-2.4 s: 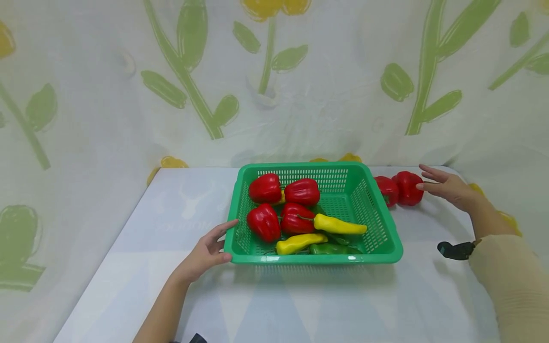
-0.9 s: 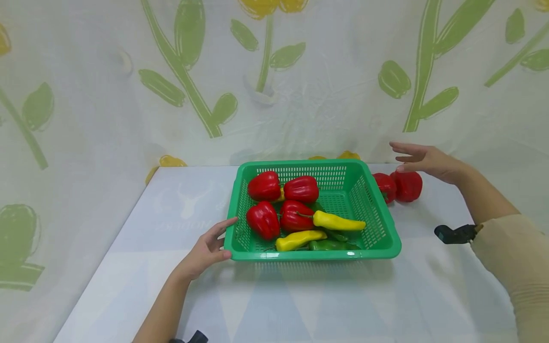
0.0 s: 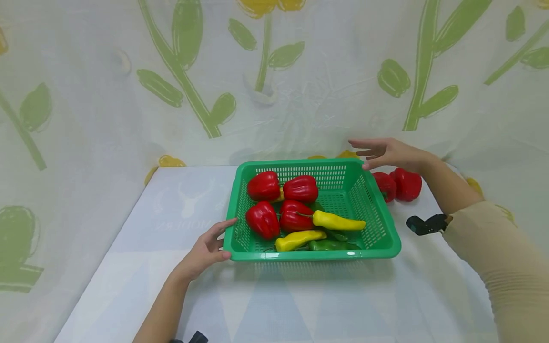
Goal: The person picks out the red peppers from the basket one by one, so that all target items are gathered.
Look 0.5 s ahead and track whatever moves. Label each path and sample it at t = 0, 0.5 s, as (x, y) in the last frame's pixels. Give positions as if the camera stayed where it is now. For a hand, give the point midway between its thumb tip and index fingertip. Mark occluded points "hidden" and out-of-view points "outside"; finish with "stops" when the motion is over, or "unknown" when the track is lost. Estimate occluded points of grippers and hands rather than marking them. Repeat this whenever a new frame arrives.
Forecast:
right hand: (356, 155) (337, 156)

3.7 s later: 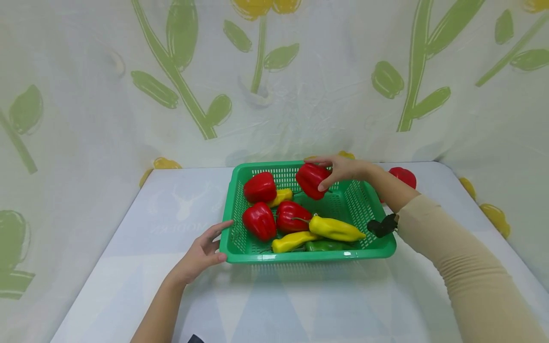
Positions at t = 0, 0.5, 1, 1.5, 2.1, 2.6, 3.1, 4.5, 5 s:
red bell pepper: (313, 180) (324, 172) (341, 162) (366, 152) (401, 153) (423, 161) (440, 173) (429, 185) (429, 185)
right hand: (311, 175) (322, 166) (340, 157) (365, 145) (399, 145) (422, 153) (439, 166) (429, 176) (430, 175)

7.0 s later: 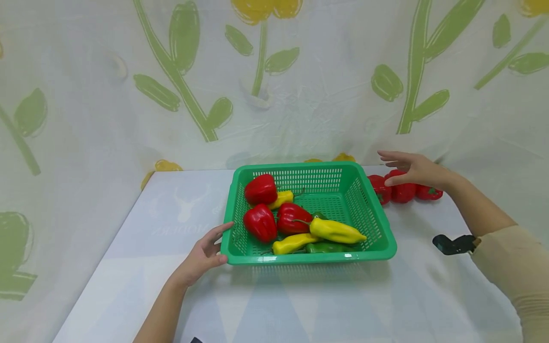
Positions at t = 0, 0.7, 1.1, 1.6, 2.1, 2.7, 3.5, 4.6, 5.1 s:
red bell pepper: (294, 219) (294, 219) (294, 219) (294, 219) (294, 219) (294, 219) (301, 217) (311, 202) (318, 196)
right hand: (382, 169) (360, 172) (343, 177) (319, 182) (302, 190) (286, 208) (290, 215) (301, 198) (311, 189)

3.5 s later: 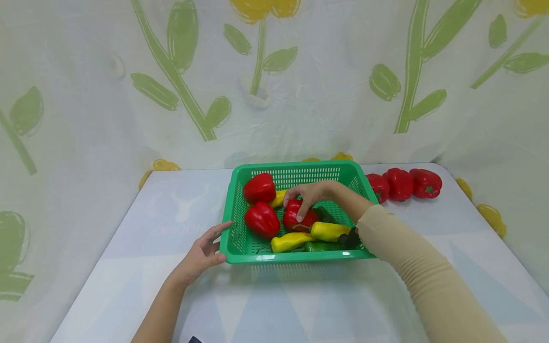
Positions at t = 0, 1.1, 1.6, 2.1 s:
red bell pepper: (299, 215) (310, 201) (316, 195) (327, 186)
right hand: (289, 214) (299, 197) (309, 188) (321, 178)

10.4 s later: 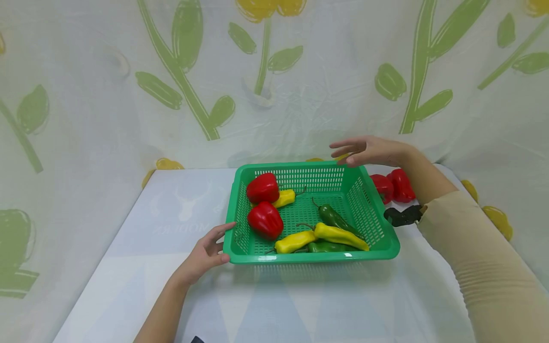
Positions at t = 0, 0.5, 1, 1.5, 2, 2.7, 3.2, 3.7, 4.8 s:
right hand: (336, 158) (310, 162) (285, 170) (275, 179) (272, 185) (258, 185) (254, 185) (253, 180) unknown

